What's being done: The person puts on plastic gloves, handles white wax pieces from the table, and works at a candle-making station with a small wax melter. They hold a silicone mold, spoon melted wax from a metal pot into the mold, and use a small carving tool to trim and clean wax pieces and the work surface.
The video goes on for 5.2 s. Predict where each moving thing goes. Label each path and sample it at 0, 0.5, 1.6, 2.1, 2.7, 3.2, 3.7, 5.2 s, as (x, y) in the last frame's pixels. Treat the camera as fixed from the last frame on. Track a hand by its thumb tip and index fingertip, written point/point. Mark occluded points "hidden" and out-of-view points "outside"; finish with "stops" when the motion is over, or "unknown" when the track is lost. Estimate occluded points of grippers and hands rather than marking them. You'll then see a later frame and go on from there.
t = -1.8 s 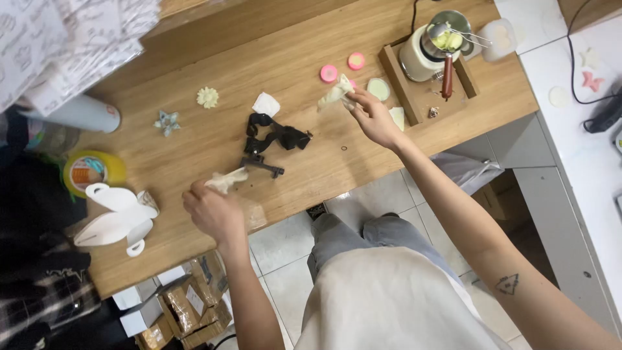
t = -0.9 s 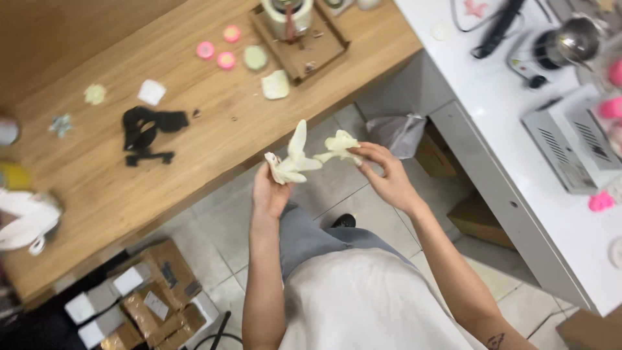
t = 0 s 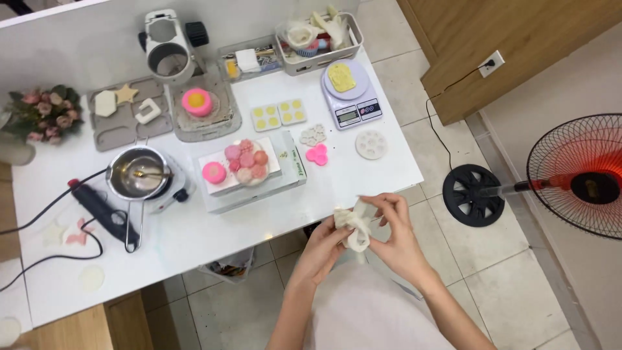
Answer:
cream latex glove: (352, 229) (314, 89) (277, 40) (283, 25) (283, 25) hidden hidden hidden
cream latex glove: (358, 222) (318, 90) (281, 40) (286, 24) (286, 24) hidden hidden hidden
left hand: (347, 228)/(348, 212) (309, 88)/(307, 82) (291, 55)/(279, 36) (315, 10)/outside (294, 124)/(288, 112) outside outside outside
right hand: (362, 237)/(362, 199) (407, 135)/(402, 124) (385, 71)/(380, 69) (383, 79)/(375, 78) (404, 109)/(392, 109) (353, 279)/(340, 279) outside outside

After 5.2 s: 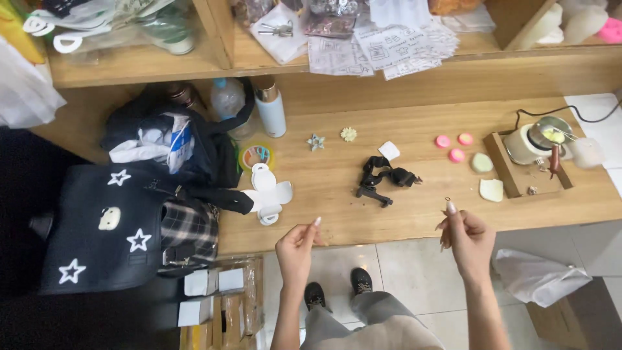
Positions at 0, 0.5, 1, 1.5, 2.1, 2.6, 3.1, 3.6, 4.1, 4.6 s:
clear plastic glove: hidden hidden hidden outside (418, 236) (464, 299) (475, 317) outside outside outside
wad of white tissue pieces: hidden hidden hidden outside (398, 281) (468, 304) (470, 306) outside outside outside
left hand: (311, 226)/(318, 228) (303, 212)/(306, 200) outside outside (382, 272)/(384, 254) (423, 263)/(434, 260) (441, 302)/(440, 283) outside outside outside
right hand: (454, 217)/(445, 231) (470, 227)/(515, 195) (451, 242)/(466, 210) (489, 255)/(496, 239) (516, 265)/(514, 204) (542, 284)/(529, 283) outside outside outside outside

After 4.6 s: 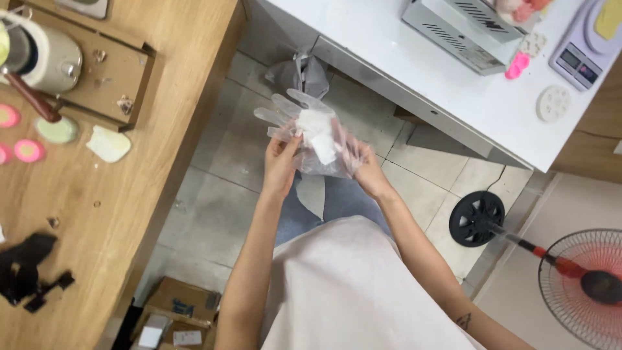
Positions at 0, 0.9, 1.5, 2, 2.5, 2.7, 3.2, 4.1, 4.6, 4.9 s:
clear plastic glove: (313, 138) (355, 181) (355, 171) (323, 168) (334, 183) (337, 186) (325, 186) (321, 256) (245, 268) (227, 278)
wad of white tissue pieces: (317, 134) (357, 171) (359, 158) (370, 160) (336, 80) (318, 76) hidden hidden hidden hidden
left hand: (299, 136)/(298, 121) (349, 187)/(349, 181) (345, 177)/(345, 173) (299, 174)/(302, 169) (307, 188)/(309, 183) (311, 191)/(313, 187) (309, 194)/(310, 188) (342, 298)/(320, 303) (324, 272)/(308, 272) (308, 282)/(287, 276)
right hand: (338, 153)/(335, 139) (372, 187)/(359, 171) (368, 170)/(360, 162) (376, 164)/(370, 162) (333, 84)/(334, 85) (313, 79)/(315, 76) (322, 74)/(322, 65) (365, 251)/(325, 230) (275, 259)/(253, 239) (237, 257)/(218, 254)

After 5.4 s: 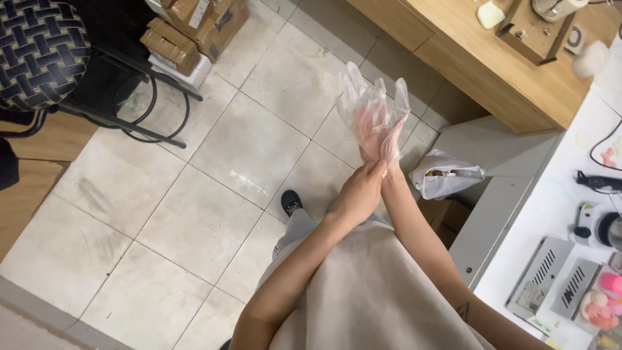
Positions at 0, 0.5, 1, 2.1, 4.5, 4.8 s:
clear plastic glove: (374, 112) (381, 117) (396, 142) hidden hidden hidden
crumpled clear and green wrapper: hidden hidden hidden hidden (310, 70) (298, 107)
left hand: (381, 176)/(384, 163) (379, 182)/(387, 166) (393, 208)/(407, 192) (282, 198)/(281, 199) (176, 218)/(168, 205) (237, 165)/(228, 152)
right hand: (401, 113)/(378, 100) (409, 117)/(383, 104) (433, 113)/(399, 102) (316, 156)/(316, 153) (322, 104)/(324, 99) (327, 142)/(319, 144)

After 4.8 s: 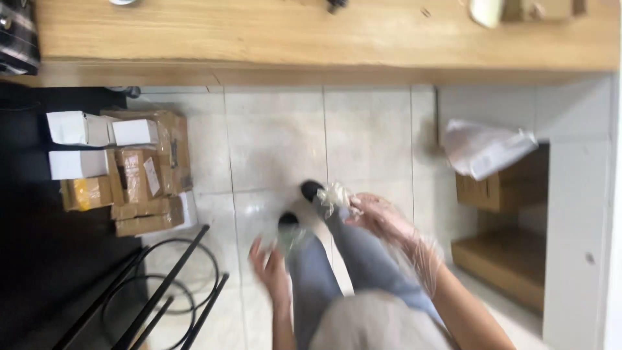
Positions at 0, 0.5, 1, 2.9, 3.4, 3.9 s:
crumpled clear and green wrapper: (330, 201) (461, 191) (547, 206) hidden (423, 122) (435, 139)
left hand: (276, 248)/(260, 239) (397, 201)/(385, 188) (458, 214)/(461, 197) (395, 139)/(387, 139) (410, 137)/(398, 128) (400, 197)/(398, 196)
right hand: (358, 201)/(348, 202) (425, 215)/(428, 208) (480, 218)/(476, 216) unknown

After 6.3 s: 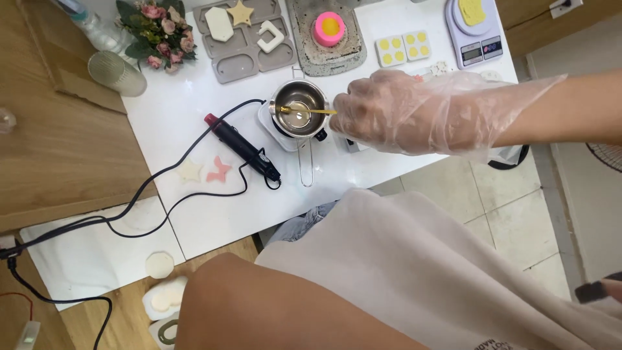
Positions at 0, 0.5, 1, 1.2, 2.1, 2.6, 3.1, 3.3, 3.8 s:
round white wax disc: hidden (339, 136) (279, 11) (281, 13) (260, 22) stops
white wax star: (190, 172) (190, 172) (190, 172) (190, 172) (190, 172) (190, 172) (180, 174) (194, 146) (234, 67)
right hand: (361, 128)/(351, 123) (339, 134)/(345, 125) (286, 5)/(287, 3) (286, 9)/(287, 5) (207, 174)/(199, 160) (190, 174)/(183, 156) (196, 179)/(184, 173) (193, 198)/(191, 194) (240, 62)/(235, 57)

